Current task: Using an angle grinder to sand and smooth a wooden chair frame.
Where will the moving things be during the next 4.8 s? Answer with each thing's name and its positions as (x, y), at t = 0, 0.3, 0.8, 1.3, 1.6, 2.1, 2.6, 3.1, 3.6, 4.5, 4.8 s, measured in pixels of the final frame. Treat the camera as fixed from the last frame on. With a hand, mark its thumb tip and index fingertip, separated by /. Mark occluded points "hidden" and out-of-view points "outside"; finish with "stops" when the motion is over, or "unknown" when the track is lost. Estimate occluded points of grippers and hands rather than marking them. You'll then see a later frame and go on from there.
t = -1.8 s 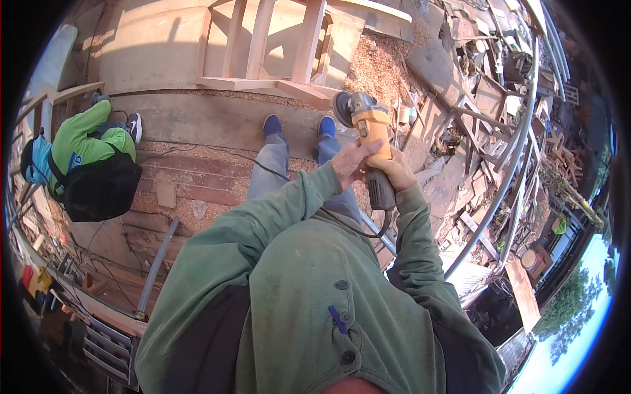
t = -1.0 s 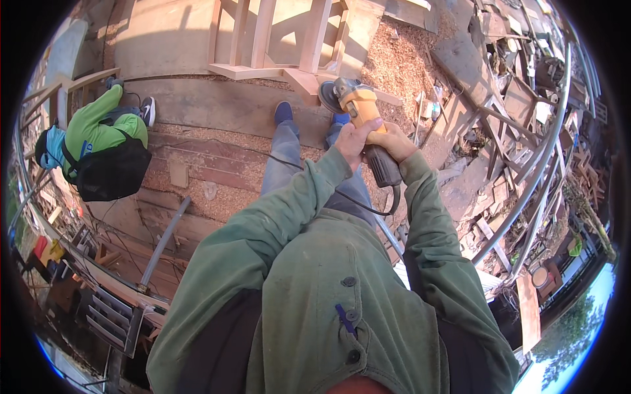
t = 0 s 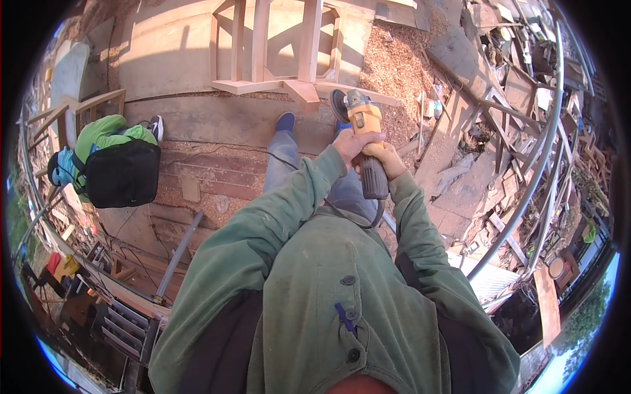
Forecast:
yellow angle grinder: (367, 130) (346, 142) (336, 155) (327, 153) (314, 159) (291, 140) (267, 144) (278, 137) (292, 158) (289, 162) (286, 139)
left hand: (380, 133)/(380, 137) (358, 151)/(354, 152) (343, 175)/(340, 174) (339, 167)/(333, 170) (316, 174)/(310, 171) (286, 155)/(291, 142) (262, 163)/(266, 143) (275, 153)/(280, 138) (286, 179)/(295, 164) (280, 187)/(299, 175) (279, 168)/(300, 155)
right hand: (363, 148)/(356, 150) (341, 156)/(330, 156) (327, 172)/(316, 170) (320, 167)/(311, 165) (302, 166)/(290, 159) (276, 145)/(269, 134) (245, 147)/(249, 134) (260, 137)/(263, 128) (264, 157)/(286, 153) (263, 165)/(295, 166) (263, 150)/(293, 148)

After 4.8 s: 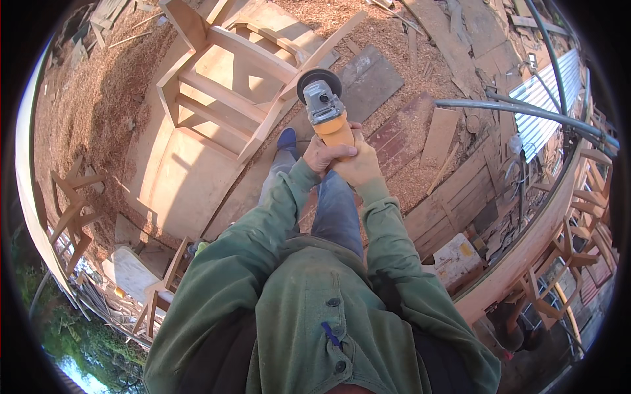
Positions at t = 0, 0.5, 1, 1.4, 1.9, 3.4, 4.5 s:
yellow angle grinder: (333, 128) (339, 135) (361, 141) (367, 95) (262, 13) (204, 8) (259, 18)
left hand: (355, 152)/(357, 126) (359, 160)/(363, 134) (383, 168)/(383, 143) (395, 121)/(383, 98) (296, 12)/(291, 9) outside (284, 10)/(270, 10)
right hand: (328, 155)/(346, 128) (333, 162)/(352, 140) (352, 171)/(370, 146) (356, 140)/(364, 105) (274, 63)/(273, 42) (228, 25)/(228, 8) (273, 47)/(260, 22)

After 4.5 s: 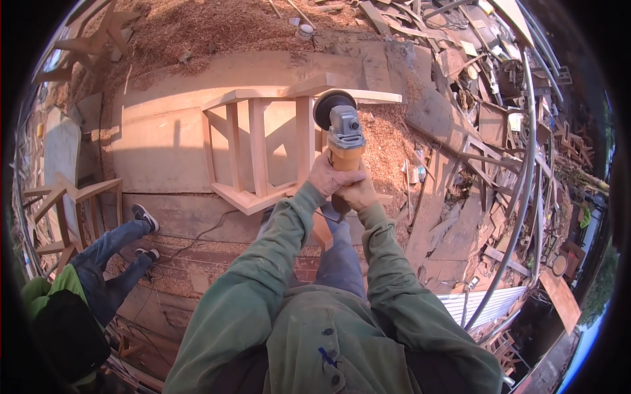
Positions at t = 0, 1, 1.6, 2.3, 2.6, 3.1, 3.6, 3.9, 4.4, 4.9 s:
yellow angle grinder: (345, 153) (331, 141) (337, 140) (347, 145) (326, 144) (334, 139) (358, 123) (356, 123) (359, 127) (382, 77)
left hand: (362, 174)/(356, 154) (347, 158)/(333, 135) (351, 159)/(341, 138) (363, 164)/(354, 145) (343, 163)/(332, 140) (349, 158)/(341, 134) (378, 139)/(356, 124) (374, 137)/(354, 121) (381, 141)/(359, 126) (402, 70)/(398, 72)
right hand: (328, 184)/(341, 153) (316, 167)/(325, 138) (318, 166)/(330, 139) (327, 169)/(337, 147) (308, 168)/(320, 141) (312, 161)/(324, 138) (348, 150)/(348, 136) (348, 152)/(345, 139) (353, 156)/(350, 145) (392, 93)/(385, 96)

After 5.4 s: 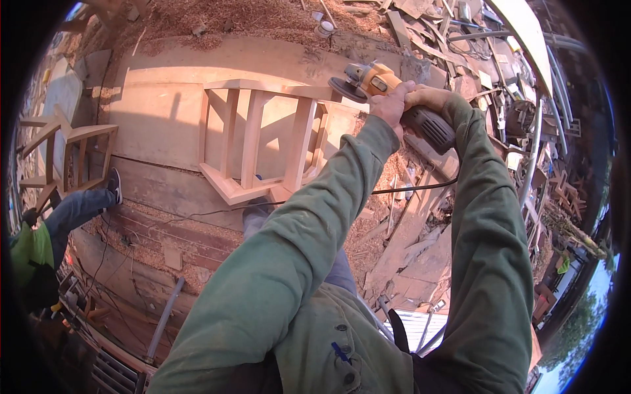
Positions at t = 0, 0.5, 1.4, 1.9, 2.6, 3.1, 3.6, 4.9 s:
yellow angle grinder: (390, 93) (393, 90) (372, 197) (370, 206) (374, 216) (335, 248) (314, 258) (331, 265)
left hand: (412, 82)/(412, 87) (415, 85)/(413, 89) (385, 210)/(386, 206) (379, 220)/(375, 212) (386, 225)/(381, 217) (342, 264)/(344, 244) (321, 275)/(324, 258) (335, 280)/(336, 262)
right hand: (401, 108)/(396, 114) (402, 109)/(393, 106) (364, 219)/(361, 214) (365, 228)/(358, 222) (367, 237)/(360, 227) (318, 269)/(319, 250) (302, 282)/(302, 267) (317, 284)/(316, 270)

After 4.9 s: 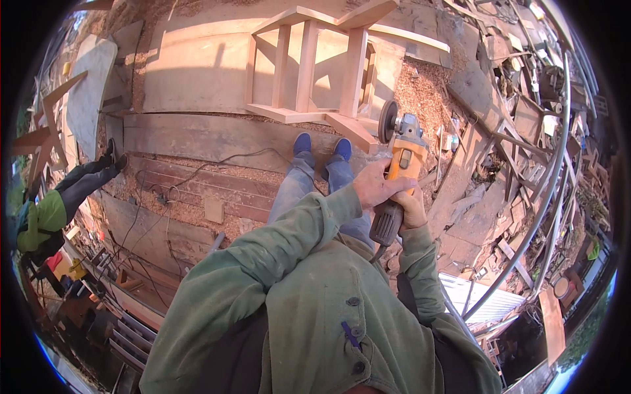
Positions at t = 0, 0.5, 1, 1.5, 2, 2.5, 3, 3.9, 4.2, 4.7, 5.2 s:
yellow angle grinder: (404, 169) (382, 168) (342, 178) (336, 186) (330, 190) (371, 192) (375, 197) (329, 153) (324, 146) (341, 156) (370, 169)
wooden chair frame: (324, 71) (324, 71) (324, 71) (323, 84) (316, 83) (297, 84) (313, 89) (305, 87) (304, 87) (306, 86) (311, 79)
left hand: (410, 183)/(407, 170) (282, 120)/(285, 119) (292, 90)/(281, 91) (295, 86)/(288, 89) (287, 75)/(283, 78) (276, 61)/(266, 65) (291, 59)/(280, 61) (292, 47)/(283, 45) stops
right hand: (391, 189)/(387, 178) (363, 192)/(363, 187) (320, 195)/(329, 194) (316, 200)/(330, 195) (308, 210)/(324, 201) (353, 216)/(364, 203) (358, 211)/(374, 198) (321, 168)/(337, 164) (320, 164)/(336, 158) (336, 174)/(351, 169) (359, 184)/(377, 183)

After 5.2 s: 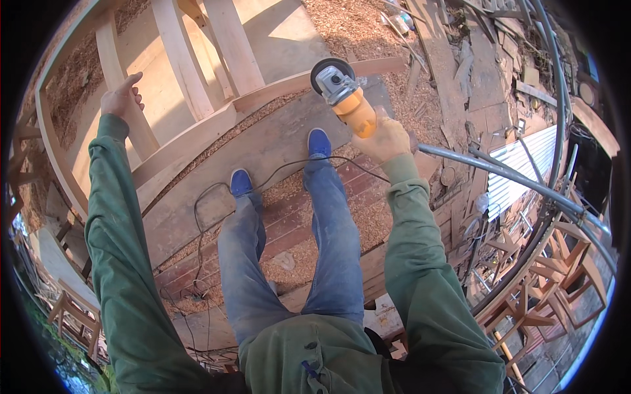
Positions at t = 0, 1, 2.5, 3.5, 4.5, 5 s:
yellow angle grinder: (353, 107) (336, 111) (373, 102) (414, 110) (360, 122) (288, 132)
wooden chair frame: (192, 75) (200, 89) (192, 76) (184, 72) (200, 89) (199, 96)
right hand: (356, 135)/(375, 116) (343, 135)/(359, 117) (374, 128)/(391, 114) (405, 133)/(422, 120) (356, 145)/(374, 128) (302, 154)/(313, 132)

